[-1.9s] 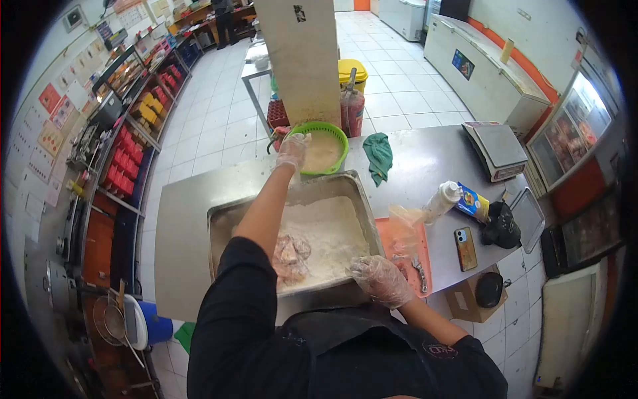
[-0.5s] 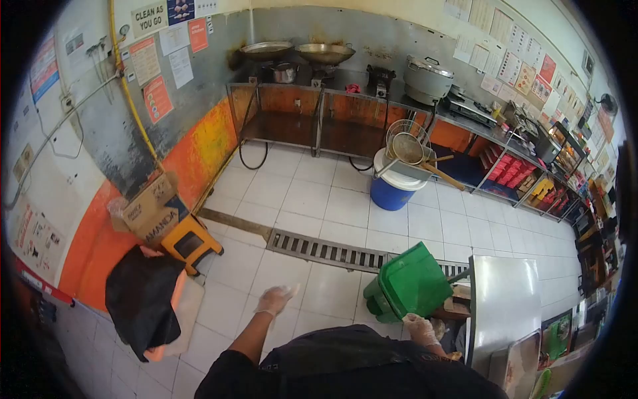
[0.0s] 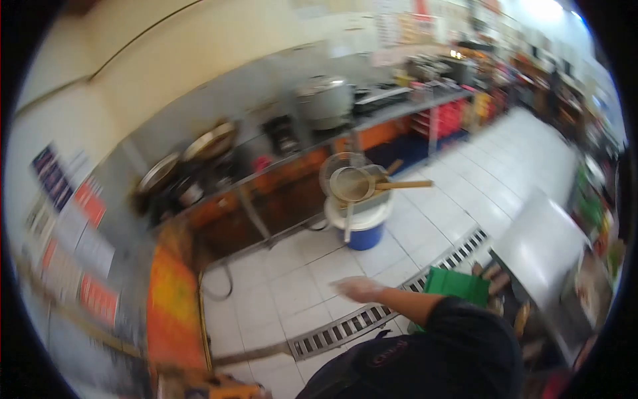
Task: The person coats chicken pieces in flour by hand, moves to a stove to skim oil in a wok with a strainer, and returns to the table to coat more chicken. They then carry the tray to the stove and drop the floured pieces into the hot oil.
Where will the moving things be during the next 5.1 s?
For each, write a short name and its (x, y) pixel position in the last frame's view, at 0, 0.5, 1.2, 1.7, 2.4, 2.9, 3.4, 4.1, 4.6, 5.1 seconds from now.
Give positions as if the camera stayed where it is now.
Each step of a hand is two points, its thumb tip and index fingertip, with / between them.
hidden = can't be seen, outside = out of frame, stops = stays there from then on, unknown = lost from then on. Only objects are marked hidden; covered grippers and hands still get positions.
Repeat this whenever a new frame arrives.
right hand: (340, 290)/(335, 284) (339, 285)/(344, 285) (324, 234)/(322, 233) (317, 225)/(322, 227) (305, 241)/(306, 241) (314, 243)/(316, 245) (308, 248)/(311, 251) (303, 255)/(303, 257) (310, 219)/(311, 221) (192, 184)/(188, 185)

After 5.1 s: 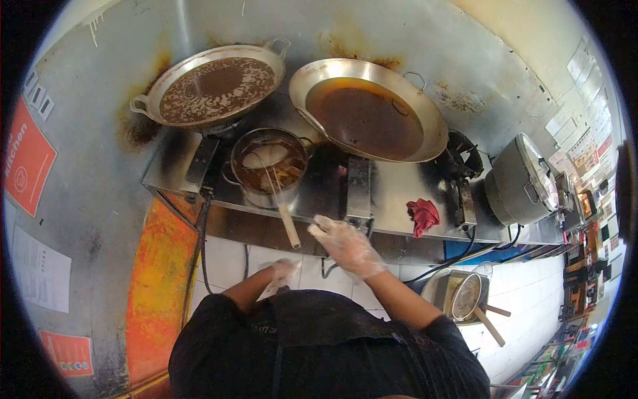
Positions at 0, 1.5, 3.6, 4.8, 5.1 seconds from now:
small mesh strainer with pale handle: (267, 163) (412, 110) (273, 148) (391, 78) (398, 90)
left hand: (299, 261)/(295, 272) (211, 301)/(212, 301) unknown
right hand: (330, 241)/(316, 229) (425, 139)/(426, 138) (324, 215)/(317, 194) (426, 118)/(425, 107) (415, 133)/(417, 129)

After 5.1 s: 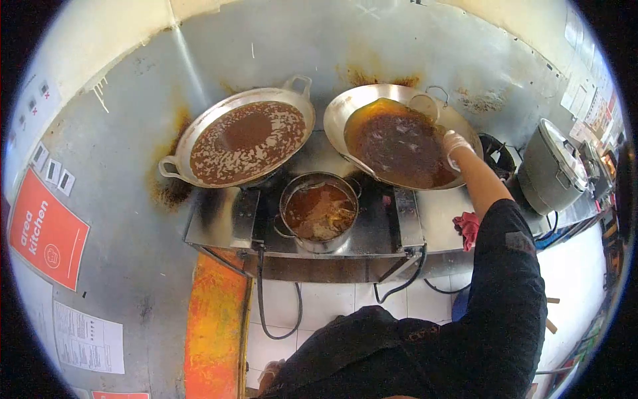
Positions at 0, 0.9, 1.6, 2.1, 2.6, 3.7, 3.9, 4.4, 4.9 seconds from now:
small mesh strainer with pale handle: (426, 110) (379, 151) (432, 124) (429, 134) (371, 149) (352, 120) (325, 129) (321, 198) (317, 194)
right hand: (452, 151)/(453, 147) (443, 158)/(444, 162) (482, 155)/(479, 150) (447, 168)/(447, 167) (422, 171)/(430, 171) (429, 177)/(417, 158) (419, 198)/(397, 174) (393, 263)/(382, 237) (393, 275)/(384, 245)

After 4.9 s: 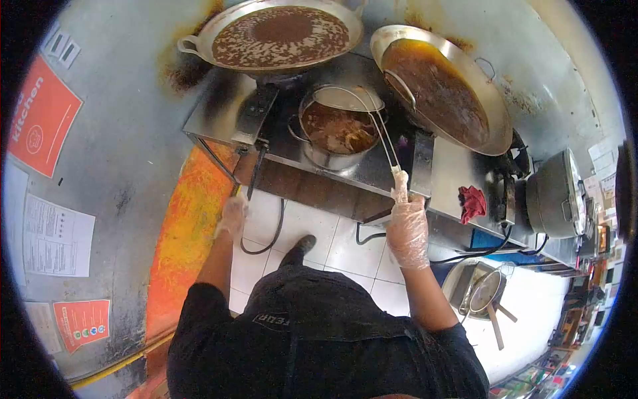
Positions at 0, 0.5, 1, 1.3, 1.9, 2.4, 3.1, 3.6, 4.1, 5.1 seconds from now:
small mesh strainer with pale handle: (352, 100) (325, 6) outside (296, 22) (228, 31) (228, 29) (288, 28) (330, 42) (342, 110) (367, 75)
left hand: (245, 207)/(241, 198) (244, 152)/(248, 153) (228, 159)/(232, 166) (212, 196)/(224, 201) (218, 190)/(228, 190) (216, 187)/(224, 187) (229, 183)/(238, 186) (217, 204)/(223, 206) (237, 261)/(240, 260) unknown
right hand: (404, 213)/(406, 176) (421, 84)/(401, 40) (362, 11)/(363, 3) (316, 35)/(321, 35) (277, 35)/(279, 37) (295, 31)/(298, 36) (339, 74)/(339, 80) (386, 152)/(378, 119) (380, 199)/(383, 178) (416, 198)/(417, 155)

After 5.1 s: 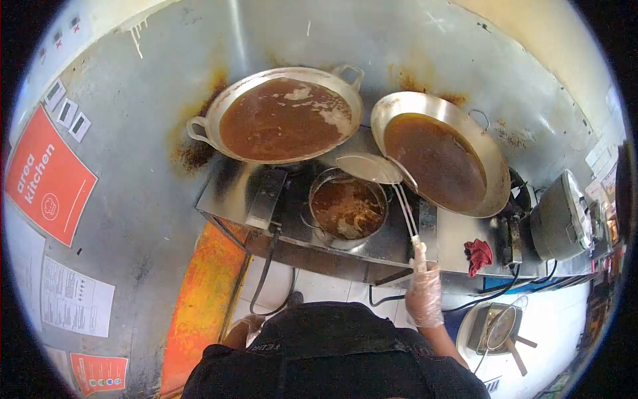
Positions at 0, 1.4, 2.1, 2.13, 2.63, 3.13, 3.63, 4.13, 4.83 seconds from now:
small mesh strainer with pale handle: (372, 169) (246, 131) (262, 109) (265, 110) (327, 141) (354, 194) (348, 200) (362, 187) (329, 72)
right hand: (422, 278)/(421, 242) (275, 131)/(275, 136) (300, 129)/(308, 136) (303, 136)/(311, 142) (385, 224)/(379, 205) (394, 282)/(398, 260) (394, 284)/(394, 266) (415, 283)/(414, 255) (360, 93)/(361, 82)

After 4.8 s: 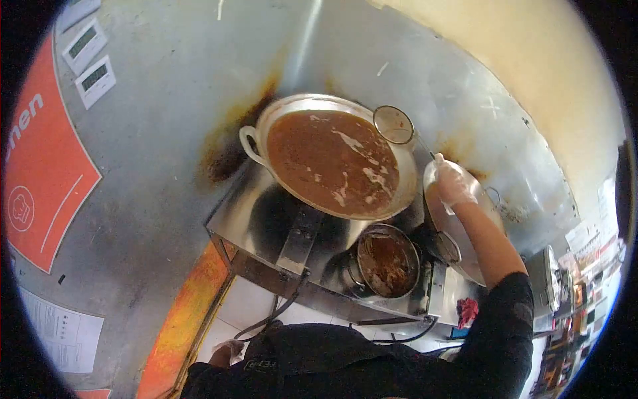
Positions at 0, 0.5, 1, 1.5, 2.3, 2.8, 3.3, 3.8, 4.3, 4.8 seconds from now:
small mesh strainer with pale handle: (396, 126) (346, 141) (298, 155) (322, 148) (415, 219) (385, 253) (384, 256) (384, 256) hidden hidden
left hand: (243, 353)/(244, 351) (227, 364)/(226, 361) (198, 335)/(198, 333) (191, 321)/(191, 320) (212, 294)/(211, 296) (264, 313)/(262, 314) (267, 310)/(266, 315) (271, 296)/(274, 284) (339, 326)/(338, 320) outside
right hand: (443, 172)/(443, 159) (377, 172)/(382, 175) (368, 176)/(375, 190) (402, 186)/(405, 203) (438, 325)/(438, 308) (404, 337)/(417, 318) (406, 394)/(410, 384) outside outside outside

